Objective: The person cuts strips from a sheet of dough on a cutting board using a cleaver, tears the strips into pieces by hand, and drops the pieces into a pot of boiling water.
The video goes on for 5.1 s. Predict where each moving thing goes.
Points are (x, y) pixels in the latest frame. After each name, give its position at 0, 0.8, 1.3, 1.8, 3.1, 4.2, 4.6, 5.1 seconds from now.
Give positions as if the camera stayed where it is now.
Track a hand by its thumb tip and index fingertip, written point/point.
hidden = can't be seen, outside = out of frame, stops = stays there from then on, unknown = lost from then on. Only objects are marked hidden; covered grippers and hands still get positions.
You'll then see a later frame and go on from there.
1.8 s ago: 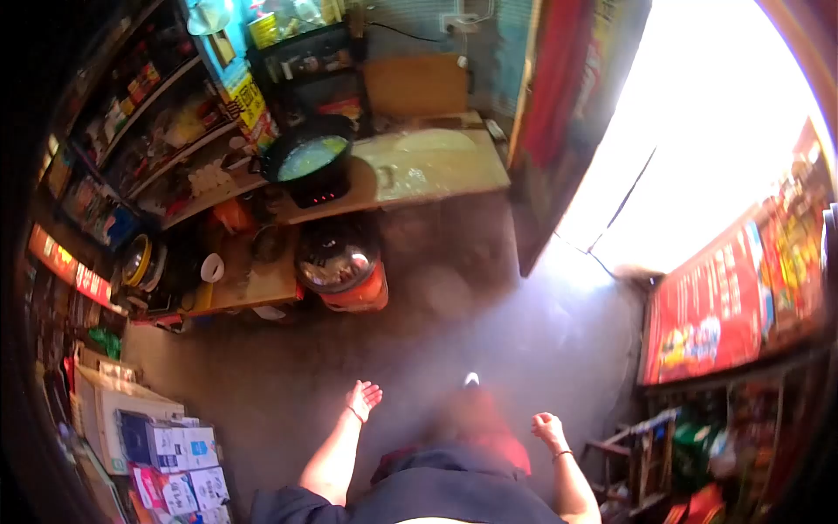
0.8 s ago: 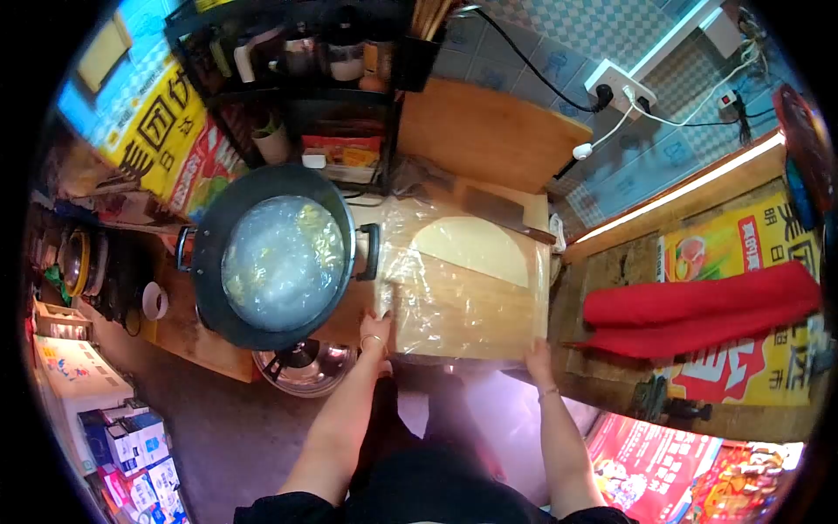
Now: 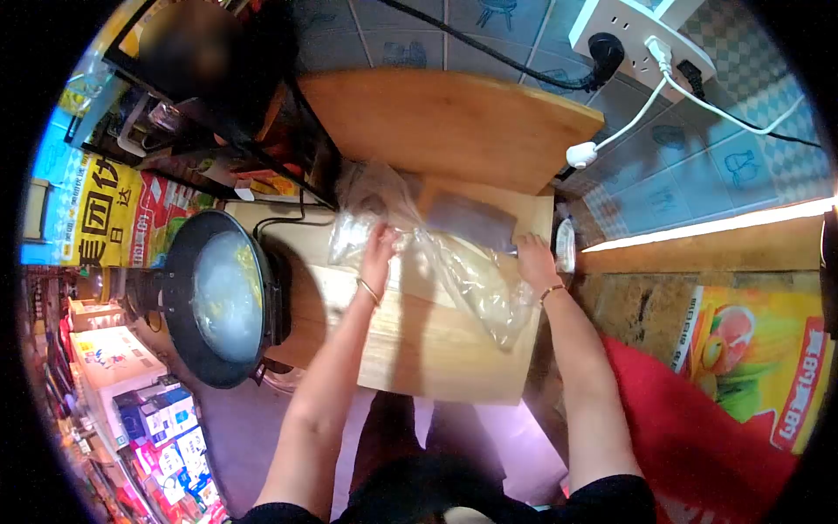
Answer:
clear plastic wrap: (432, 252) (452, 213) (447, 201) stops
cleaver with wooden handle: (479, 225) (546, 304) (390, 278) (391, 278) (422, 290) (528, 260) (514, 258) (518, 261)
long dough strip: hidden hidden hidden hidden (407, 298) (423, 299) (423, 297) (430, 311)
left hand: (387, 234)/(386, 224) (460, 251)/(454, 237) (356, 270)/(352, 268) (356, 270)/(353, 271) (358, 271)/(355, 272) (365, 275)/(357, 272) (364, 283)/(359, 273) (362, 337)/(360, 329)
right hand: (523, 254)/(521, 243) (542, 350)/(549, 338) (422, 300)/(429, 296) (422, 297)/(427, 291) (454, 312)/(461, 307) (532, 316)/(533, 290) (524, 302)/(527, 287) (496, 330)/(497, 332)

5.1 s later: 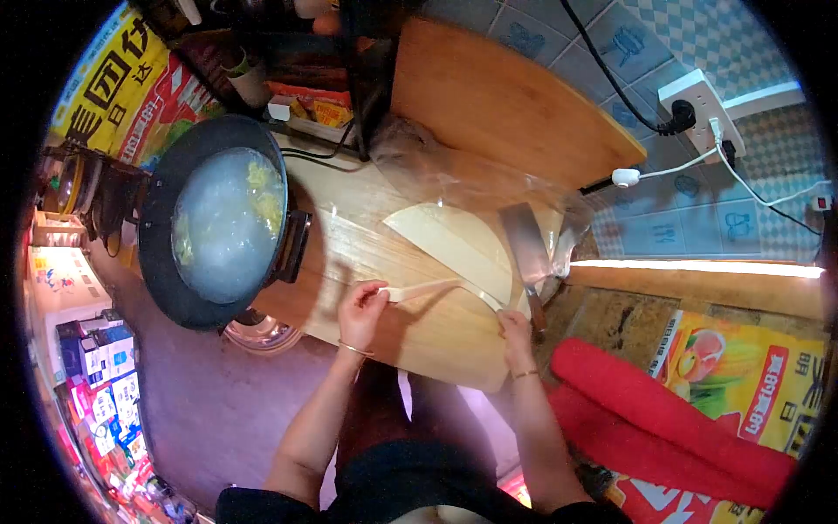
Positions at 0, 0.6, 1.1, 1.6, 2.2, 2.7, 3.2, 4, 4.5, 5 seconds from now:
long dough strip: (448, 282) (415, 315) stops
left hand: (384, 292)/(383, 284) (314, 302)/(307, 297) (294, 422)/(301, 422) (294, 405)/(301, 404) (289, 410)/(296, 409) (284, 413)/(291, 411) (296, 415)/(302, 414) (300, 404)/(307, 404) (309, 401)/(315, 402) (320, 394)/(326, 395)
right hand: (500, 314)/(501, 316) (432, 315)/(433, 307) (314, 274)/(330, 251) (320, 270)/(322, 248) (322, 275)/(331, 257) (345, 282)/(354, 259) (356, 279)/(363, 258) (393, 289)/(402, 268) (416, 294)/(424, 274) (428, 291)/(439, 269)

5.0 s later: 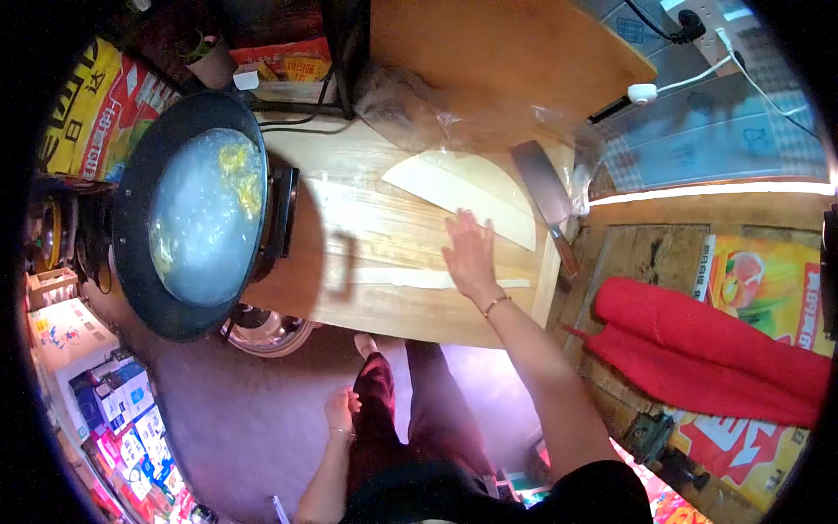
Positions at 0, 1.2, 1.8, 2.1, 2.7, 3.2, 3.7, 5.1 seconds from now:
long dough strip: (435, 279) (435, 279) (435, 279) (435, 279) (431, 280) (348, 301) (282, 299) (255, 285)
left hand: (342, 388)/(350, 388) (350, 384)/(355, 383) (343, 362)/(350, 360) (343, 282)/(328, 277) (368, 280)/(356, 273) (280, 339)/(300, 315) (189, 334)/(212, 323) (149, 314)/(190, 313)
right hand: (448, 245)/(455, 217) (487, 245)/(496, 219) (503, 251)/(512, 228) (522, 245)/(532, 222) (435, 280)/(437, 246) (298, 364)/(297, 366) (206, 349)/(217, 360) (172, 345)/(172, 327)

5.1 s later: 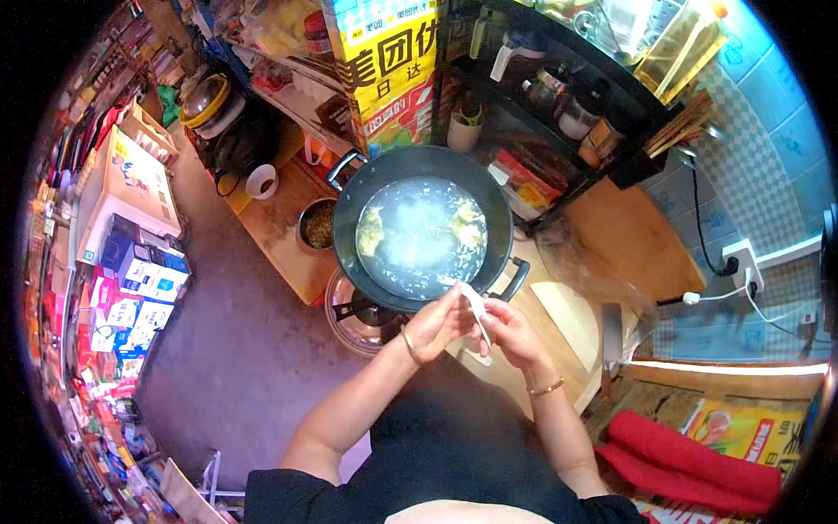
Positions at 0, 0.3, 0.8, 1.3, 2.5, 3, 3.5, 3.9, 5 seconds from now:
long dough strip: (475, 308) (469, 311) (463, 308) (449, 303) (460, 310) (455, 297) (456, 302) (462, 310) (464, 315)
left hand: (455, 286)/(480, 303) (460, 278)/(472, 283) (461, 286)/(464, 289) (416, 255)/(425, 258) (444, 287)/(463, 294) (420, 263)/(446, 272) (414, 256)/(426, 256) (441, 280)/(456, 283) (439, 289)/(462, 300)
right hand: (484, 313)/(471, 303) (476, 328)/(469, 319) (469, 317)/(464, 319) (476, 338)/(471, 339) (469, 317)/(462, 317) (482, 321)/(473, 323) (488, 337)/(483, 341) (474, 325)/(465, 326) (474, 325)/(464, 324)

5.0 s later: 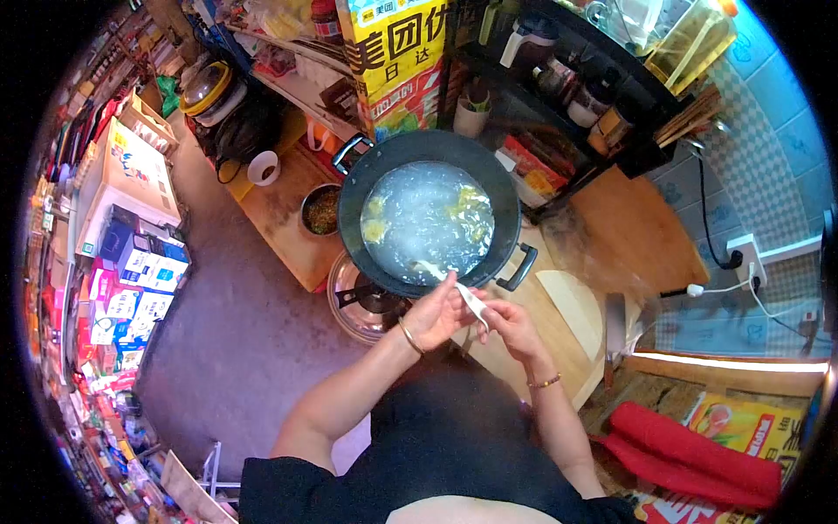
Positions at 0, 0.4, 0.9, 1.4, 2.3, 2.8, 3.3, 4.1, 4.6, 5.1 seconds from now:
long dough strip: (471, 301) (460, 289) (460, 293) (463, 299) (457, 288) (456, 291) (461, 296) (459, 291) (466, 298) (469, 287)
left hand: (448, 273)/(472, 285) (426, 248)/(441, 252) (425, 252)/(439, 254) (432, 260)/(445, 262) (412, 238)/(424, 239) (417, 242)/(429, 244) (434, 255)/(444, 257) (419, 243)/(432, 244) (441, 261)/(455, 262) (445, 262)/(468, 270)
right hand: (484, 311)/(473, 309) (488, 315)/(479, 319) (485, 320)/(479, 326) (482, 322)/(477, 328) (491, 320)/(485, 326) (484, 323)/(479, 328) (481, 320)/(476, 324) (490, 323)/(484, 329) (486, 322)/(481, 326) (489, 301)/(476, 301)

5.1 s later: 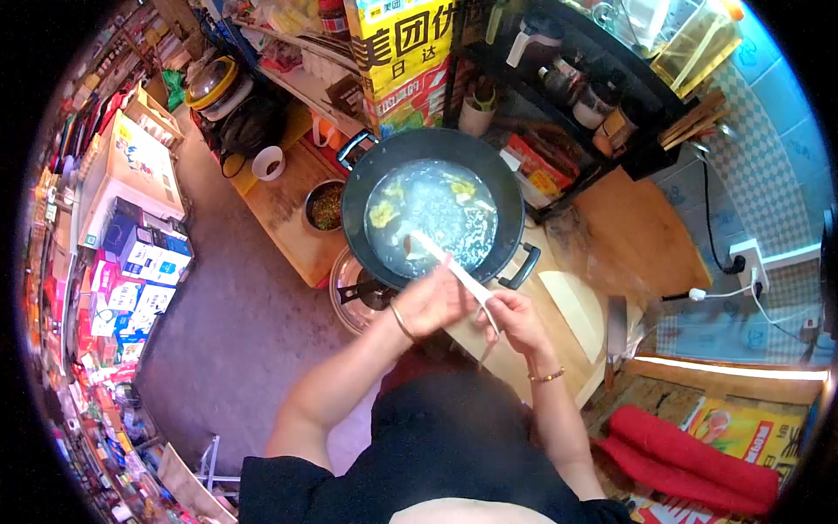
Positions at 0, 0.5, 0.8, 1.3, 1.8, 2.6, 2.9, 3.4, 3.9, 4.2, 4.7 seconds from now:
long dough strip: (471, 284) (461, 284) (470, 294) (475, 302) (454, 283) (466, 288) (463, 299) (469, 301) (466, 286) (464, 299) (471, 310)
left hand: (447, 260)/(471, 268) (421, 236)/(436, 238) (452, 263)/(467, 266) (460, 279)/(479, 288) (405, 235)/(421, 235) (423, 251)/(454, 258) (443, 267)/(456, 271) (454, 277)/(475, 285) (432, 252)/(454, 256) (450, 271)/(463, 275) (466, 287)/(484, 298)
right hand: (491, 299)/(478, 299) (492, 314)/(485, 318) (487, 312)/(478, 316) (486, 305)/(474, 312) (488, 316)/(481, 323) (490, 315)/(481, 321) (477, 315)/(472, 320) (482, 309)/(470, 311) (485, 311)/(473, 315) (475, 313)/(468, 317) (476, 304)/(463, 308)

